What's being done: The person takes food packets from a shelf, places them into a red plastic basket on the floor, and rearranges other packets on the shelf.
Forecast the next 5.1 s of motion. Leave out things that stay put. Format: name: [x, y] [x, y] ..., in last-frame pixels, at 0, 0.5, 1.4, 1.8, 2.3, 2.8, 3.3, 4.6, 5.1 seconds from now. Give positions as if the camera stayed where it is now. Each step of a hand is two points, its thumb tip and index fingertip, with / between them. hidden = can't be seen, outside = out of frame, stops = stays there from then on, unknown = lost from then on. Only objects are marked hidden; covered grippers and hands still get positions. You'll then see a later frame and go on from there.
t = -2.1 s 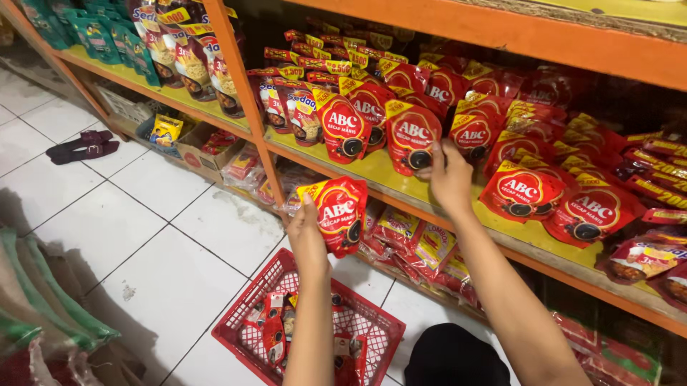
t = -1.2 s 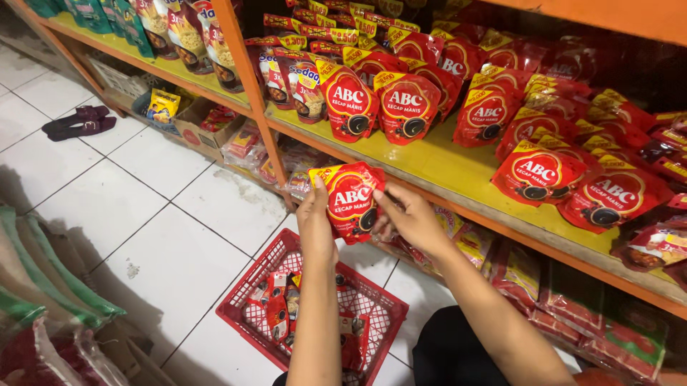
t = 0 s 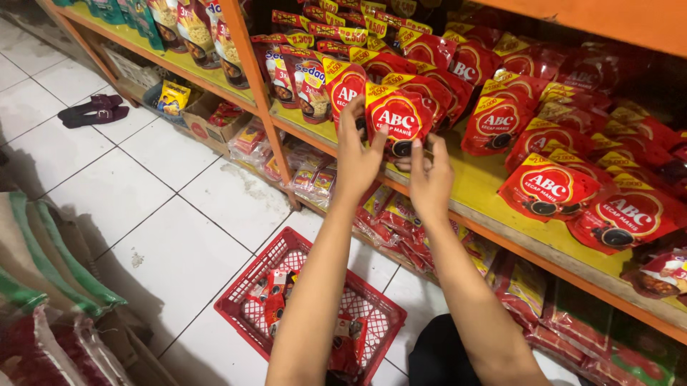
large red ABC soy sauce pouch: [398, 123] [397, 123] hidden hidden hidden [401, 137] stops
maroon Sedaap soy sauce pouch: hidden hidden [285, 309] [285, 309] [300, 315] [311, 294] [319, 234] [284, 158] [283, 139]
left hand: [385, 127]/[360, 91] [372, 123]/[353, 85] [265, 328]/[261, 314] [281, 334]/[267, 318] [270, 330]/[264, 317] [277, 295]/[285, 297] [298, 236]/[300, 223] [322, 175]/[259, 137] [315, 158]/[257, 131]
right hand: [414, 143]/[421, 134] [412, 146]/[422, 139] [303, 322]/[302, 295] [321, 306]/[317, 301] [301, 347]/[286, 301] [319, 313]/[310, 285] [321, 235]/[333, 205] [332, 155]/[323, 151] [329, 161]/[343, 139]

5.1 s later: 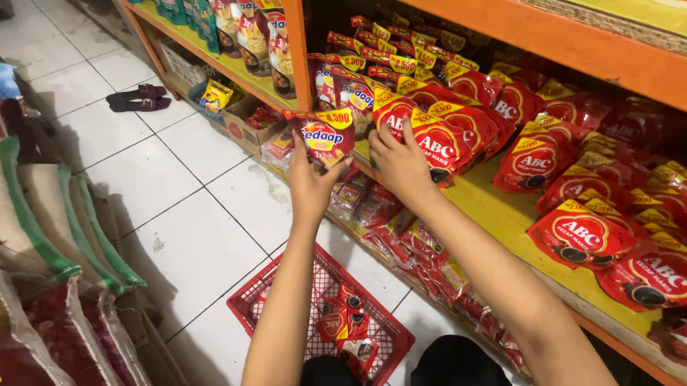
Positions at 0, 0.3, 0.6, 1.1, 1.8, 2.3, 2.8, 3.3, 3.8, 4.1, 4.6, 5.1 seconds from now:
large red ABC soy sauce pouch: [438, 149] [438, 149] [438, 149] [438, 149] [438, 149] [438, 149] [438, 149] [458, 167] [470, 174] [470, 174] [465, 173] [469, 168]
large red ABC soy sauce pouch: [395, 120] [395, 120] [395, 120] [395, 120] [395, 120] [395, 120] [409, 134] [419, 144] [421, 152] [415, 156] [430, 144] [430, 144]
maroon Sedaap soy sauce pouch: [323, 137] [338, 124] [350, 116] [360, 119] [343, 123] [350, 123] [362, 121] [377, 124] [385, 123] [384, 124] [384, 115] [381, 118]
left hand: [352, 159]/[300, 126] [359, 149]/[307, 111] [367, 142]/[316, 101] [375, 144]/[325, 100] [354, 142]/[321, 111] [357, 145]/[323, 111] [366, 146]/[330, 111] [377, 144]/[358, 108] [387, 149]/[369, 115] [381, 162]/[371, 118] [416, 160]/[379, 121] [419, 164]/[380, 121]
right hand: [362, 164]/[378, 146] [372, 165]/[383, 146] [384, 162]/[387, 146] [390, 171]/[382, 149] [381, 167]/[375, 149] [387, 170]/[389, 161] [394, 182]/[382, 154] [456, 127]/[460, 126] [408, 123]/[422, 98] [405, 111]/[406, 105] [446, 121]/[449, 113] [481, 149]/[495, 146]

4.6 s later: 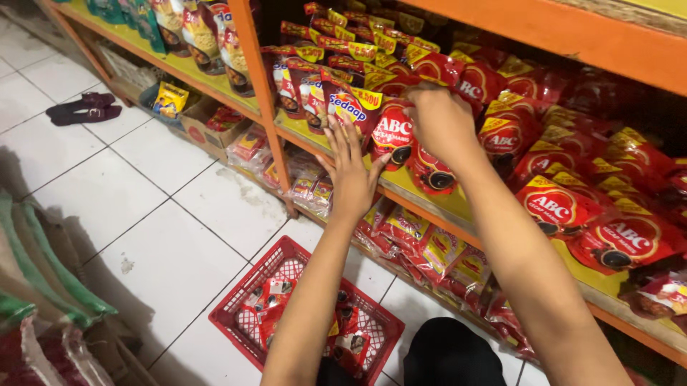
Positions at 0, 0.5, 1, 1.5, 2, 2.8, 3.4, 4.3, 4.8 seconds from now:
large red ABC soy sauce pouch: [435, 161] [439, 156] [451, 164] stops
maroon Sedaap soy sauce pouch: [350, 112] [349, 114] [359, 138] stops
left hand: [386, 154]/[345, 119] [389, 157]/[345, 119] [375, 183]/[333, 147] [299, 289]/[278, 270] [288, 289]/[265, 276] [271, 322]/[253, 308] [314, 327]/[288, 312] [314, 313]/[330, 302] [317, 314]/[317, 288]
right hand: [410, 112]/[412, 104] [446, 136]/[459, 131] [447, 165]/[460, 144] [310, 292]/[308, 285] [281, 300]/[274, 287] [275, 322]/[276, 311] [324, 332]/[328, 327] [322, 366]/[308, 351] [350, 329]/[368, 294]

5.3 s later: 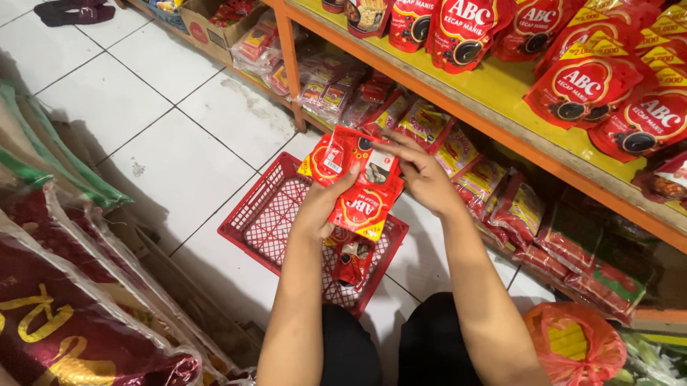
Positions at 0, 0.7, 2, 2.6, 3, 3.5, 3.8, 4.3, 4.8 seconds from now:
small red ABC soy sauce pouch: [356, 159] [408, 151] [524, 37] [528, 31] [528, 31] [528, 31] hidden hidden hidden
small red ABC soy sauce pouch: [363, 206] [365, 196] [446, 155] [434, 164] [523, 81] [529, 68] [511, 59] [507, 42] [507, 42]
small red ABC soy sauce pouch: hidden hidden [426, 112] [410, 125] [400, 138] [416, 144] [416, 143] [418, 146] [451, 140]
small red ABC soy sauce pouch: [317, 163] [327, 161] [391, 125] [375, 144] [363, 141] [379, 143] stops
left hand: [353, 170]/[357, 158] [356, 167]/[349, 155] [425, 127]/[416, 113] [407, 142]/[398, 131] [396, 137]/[386, 129] [413, 143]/[402, 134] [412, 143]/[402, 134] [412, 145]/[404, 138] [405, 144]/[401, 135]
right hand: [401, 167]/[380, 140] [421, 140]/[415, 137] [527, 38]/[526, 31] [433, 174]/[430, 159] [520, 85]/[532, 70] [526, 55]/[530, 23] [528, 47]/[519, 30] [508, 32]/outside [462, 130]/[462, 125]

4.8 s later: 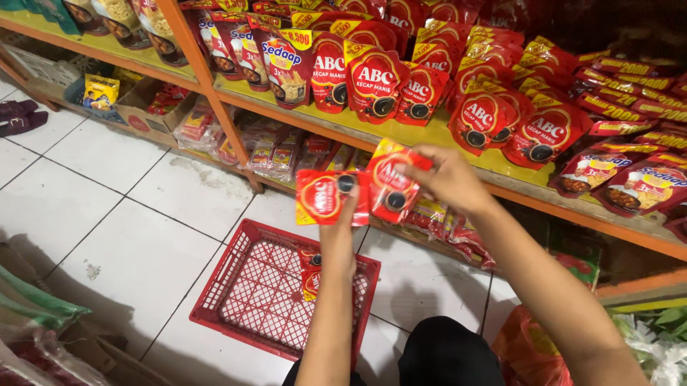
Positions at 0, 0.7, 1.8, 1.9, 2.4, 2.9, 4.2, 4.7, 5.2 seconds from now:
small red ABC soy sauce pouch: [395, 180] [425, 103] [424, 79] hidden hidden hidden hidden hidden hidden
small red ABC soy sauce pouch: [330, 197] [352, 195] [419, 116] [418, 110] hidden hidden [411, 103] stops
large red ABC soy sauce pouch: hidden hidden hidden hidden [344, 308] [367, 303] [332, 225] [341, 222] [356, 102]
left hand: [353, 194]/[349, 184] [344, 190]/[343, 181] [356, 192]/[357, 176] [357, 196]/[359, 182] [328, 210]/[327, 204] [301, 273]/[298, 274] [309, 207]/[315, 203] [324, 202]/[325, 197] [351, 159]/[316, 131]
right hand: [402, 171]/[402, 165] [429, 95]/[451, 70] [429, 122]/[435, 120] [427, 118]/[438, 116] [367, 206]/[370, 193] [377, 283]/[379, 272] [359, 228]/[357, 221] [363, 207]/[356, 210] [385, 101]/[383, 97]

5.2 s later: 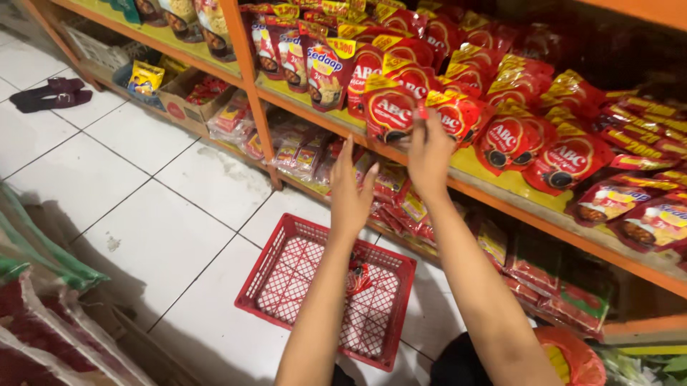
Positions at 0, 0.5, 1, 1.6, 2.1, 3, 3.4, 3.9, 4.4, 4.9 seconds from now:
large red ABC soy sauce pouch: [392, 112] [381, 86] [387, 81] [393, 79] [401, 104] stops
small red ABC soy sauce pouch: [357, 281] [357, 281] [357, 281] [357, 281] [357, 281] [357, 283] [333, 277] [302, 274] [278, 215] [326, 234]
small red ABC soy sauce pouch: [348, 254] [348, 254] [348, 254] [348, 254] [348, 254] [348, 254] [348, 254] [347, 252] [321, 202] [366, 230]
left hand: [377, 165]/[348, 134] [379, 130]/[357, 68] [374, 127]/[364, 63] [379, 128]/[370, 62] [375, 148]/[375, 108] [343, 283]/[328, 277] [329, 272]/[327, 271] [306, 266]/[304, 267] [319, 210]/[306, 200] [355, 243]/[344, 222]
right hand: [417, 115]/[414, 111] [396, 111]/[411, 91] [384, 134]/[407, 98] [399, 129]/[403, 94] [399, 140]/[404, 106] [363, 284]/[380, 278] [350, 273]/[350, 278] [352, 263]/[356, 259] [347, 212]/[342, 207] [371, 224]/[367, 226]

